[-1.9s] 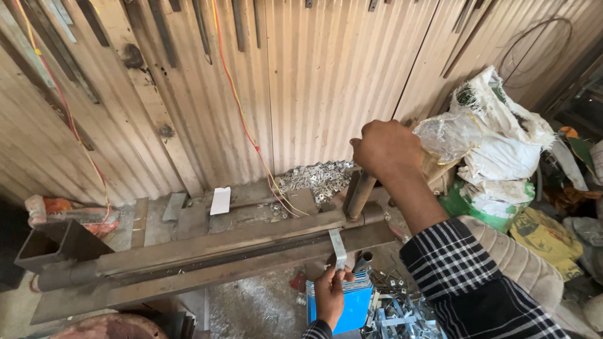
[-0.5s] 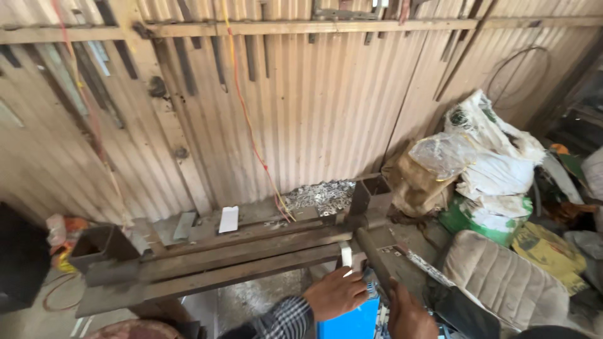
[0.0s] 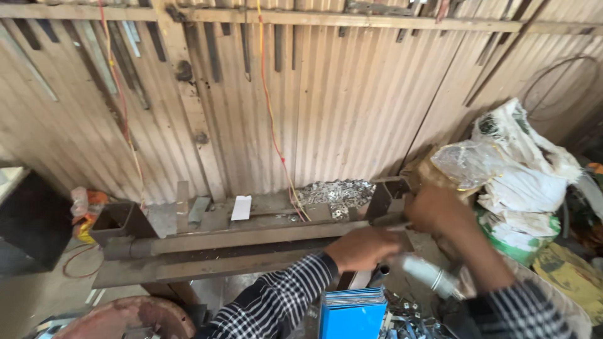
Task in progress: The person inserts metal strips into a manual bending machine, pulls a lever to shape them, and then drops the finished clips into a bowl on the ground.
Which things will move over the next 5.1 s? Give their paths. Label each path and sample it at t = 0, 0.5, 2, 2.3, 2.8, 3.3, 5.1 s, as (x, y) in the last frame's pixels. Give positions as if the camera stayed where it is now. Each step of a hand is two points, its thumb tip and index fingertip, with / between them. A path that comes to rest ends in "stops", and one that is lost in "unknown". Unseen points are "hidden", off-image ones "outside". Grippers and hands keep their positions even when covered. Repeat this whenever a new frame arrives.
bending machine lever: (394, 218) (391, 205) (391, 273) (399, 266) (397, 228) (390, 222) (399, 210)
bent metal strip: (421, 270) (355, 262) (358, 269) (362, 279) (388, 317) (436, 329) hidden
left hand: (387, 256)/(389, 252) (365, 286)/(372, 281) (362, 291)/(360, 289) (362, 294)/(361, 294) (387, 332)/(392, 332) outside/(423, 338) outside
right hand: (408, 201)/(415, 203) (398, 177)/(404, 176) (409, 300)/(410, 298) (415, 282)/(418, 286) (402, 192)/(411, 195) (395, 198)/(404, 204) (387, 200)/(400, 190)

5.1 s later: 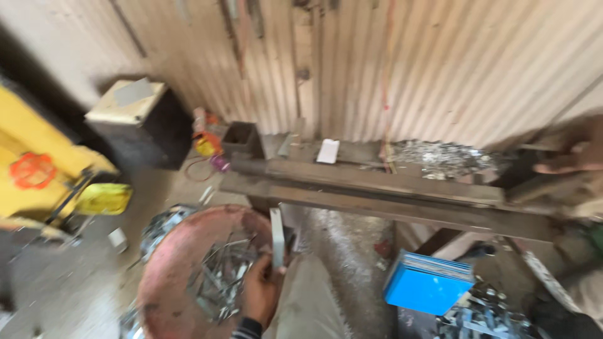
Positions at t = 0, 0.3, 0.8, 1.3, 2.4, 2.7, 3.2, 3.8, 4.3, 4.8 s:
bending machine lever: (541, 186) (525, 188) (534, 190) (535, 185) (495, 240) (515, 203) (526, 184) (532, 182) (530, 178) (526, 207)
bent metal strip: (277, 238) (408, 251) (461, 230) (460, 227) (456, 223) (464, 243) (523, 279) (477, 254) (457, 226) (451, 228)
left hand: (281, 268)/(279, 261) (404, 280)/(412, 279) (449, 249)/(452, 248) (450, 241)/(452, 241) (446, 261)/(460, 257) (459, 260)/(462, 257) (504, 274)/(515, 265) (460, 278)/(473, 275) (452, 241)/(459, 244) (447, 243)/(453, 245)
right hand: (529, 171)/(549, 162) (519, 173)/(538, 166) (521, 172)/(549, 172) (516, 165)/(551, 167) (495, 274)/(506, 253) (525, 210)/(532, 205) (545, 172)/(556, 168) (553, 172)/(562, 167) (551, 168)/(555, 163) (536, 218)/(547, 215)

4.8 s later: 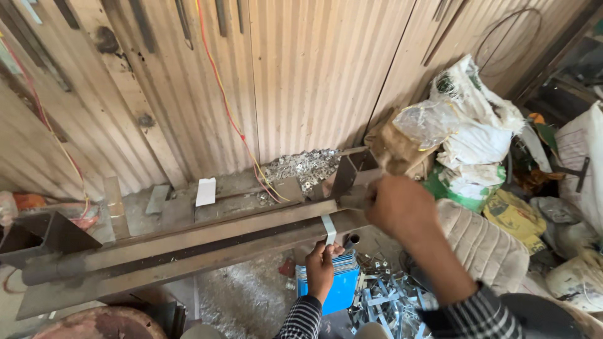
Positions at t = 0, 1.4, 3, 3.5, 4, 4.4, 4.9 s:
bending machine lever: (359, 202) (358, 189) hidden hidden (362, 179) (347, 182) (351, 182)
bent metal strip: (330, 231) (368, 311) hidden hidden hidden hidden hidden
bent metal strip: hidden hidden hidden outside (164, 311) (311, 253) (330, 232)
left hand: (331, 245)/(336, 245) (369, 311)/(370, 317) outside outside outside/(168, 336) (307, 281)/(315, 278) (327, 253)/(332, 253)
right hand: (367, 208)/(374, 203) (360, 172)/(382, 157) unknown

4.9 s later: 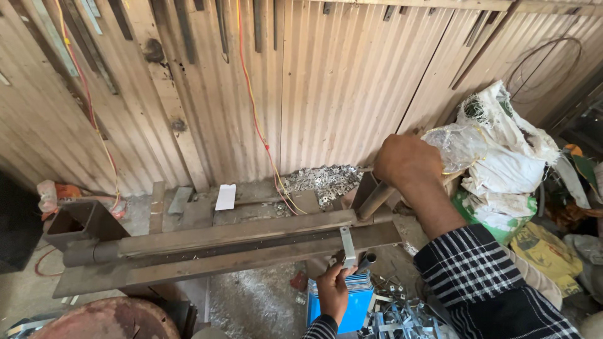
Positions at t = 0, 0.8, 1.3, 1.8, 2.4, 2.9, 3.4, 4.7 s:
bending machine lever: (376, 200) (376, 220) (370, 258) (373, 228) (377, 204) (373, 200) (371, 201) (377, 220)
bent metal strip: (348, 248) (342, 245) (340, 258) (347, 269) (425, 301) (344, 245) (342, 244) (354, 270)
left hand: (343, 269)/(348, 269) (339, 262)/(341, 262) (351, 304)/(357, 295) (347, 283)/(345, 280) (388, 329)/(394, 317) (346, 267)/(349, 265) (341, 261)/(344, 256) (360, 288)/(356, 289)
right hand: (386, 167)/(394, 161) (390, 206)/(402, 205) (377, 285)/(386, 267) (379, 231)/(388, 231) (377, 188)/(401, 191) (372, 185)/(394, 185) (371, 181)/(391, 178) (385, 224)/(397, 226)

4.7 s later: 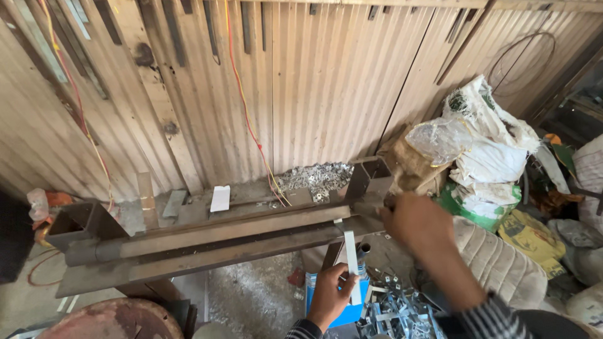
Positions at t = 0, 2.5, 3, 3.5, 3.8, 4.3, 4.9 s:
bending machine lever: (371, 210) hidden hidden hidden (366, 198) (369, 198) (363, 182)
bent metal strip: hidden outside outside (125, 326) (259, 269) (345, 244) (341, 241)
left hand: (358, 278)/(354, 279) outside outside outside (266, 300)/(275, 295) (340, 266)/(344, 268) (336, 259)/(342, 260)

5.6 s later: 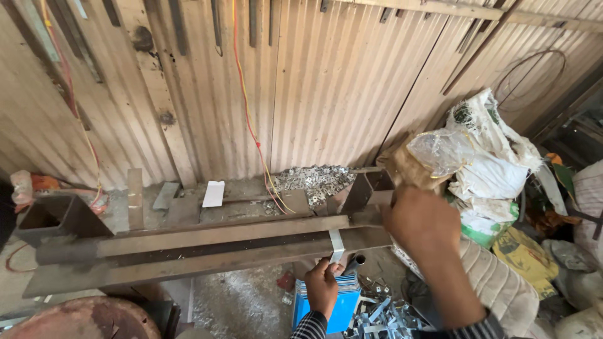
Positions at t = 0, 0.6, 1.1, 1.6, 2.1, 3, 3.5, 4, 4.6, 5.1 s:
bending machine lever: (371, 218) (372, 261) (367, 215) (375, 201) (373, 197) (374, 204) (378, 244) (379, 257) (377, 205) (373, 201)
bent metal strip: (336, 247) (338, 256) (377, 278) (387, 259) (341, 250) (340, 246) (340, 255) (343, 261) (362, 297) (412, 286)
left hand: (331, 264)/(336, 263) (347, 304)/(348, 295) (363, 268)/(367, 266) (378, 288)/(383, 283) (341, 275)/(344, 270) (336, 262)/(342, 263) (340, 274)/(335, 261) (345, 282)/(341, 279) (364, 321)/(366, 316) (418, 305)/(404, 299)
right hand: (382, 207)/(406, 203) (378, 285)/(390, 278) (376, 202)/(400, 200) (389, 163)/(398, 160) (388, 158)/(396, 157) (388, 172)/(396, 165) (389, 255)/(405, 264) (383, 277)/(403, 280) (382, 175)/(399, 170) (388, 169)/(400, 162)

